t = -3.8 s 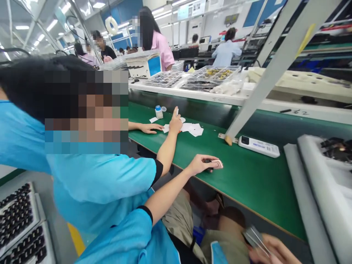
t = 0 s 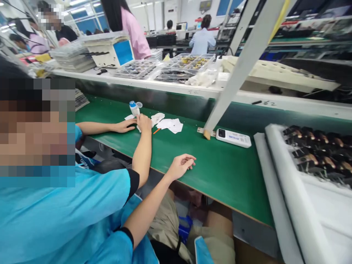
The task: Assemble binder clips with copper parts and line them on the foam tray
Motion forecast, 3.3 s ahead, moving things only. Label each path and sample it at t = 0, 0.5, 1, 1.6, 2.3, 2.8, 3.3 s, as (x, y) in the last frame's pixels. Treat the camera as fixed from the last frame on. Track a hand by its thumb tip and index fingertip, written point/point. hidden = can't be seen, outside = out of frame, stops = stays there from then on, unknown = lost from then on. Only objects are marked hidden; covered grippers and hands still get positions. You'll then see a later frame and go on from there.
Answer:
right hand: (137, 115)/(140, 121) (138, 118)/(139, 120) (136, 117)/(139, 119) (138, 118)/(140, 120) (132, 115)/(134, 116) (126, 116)/(128, 118) (134, 116)/(135, 113)

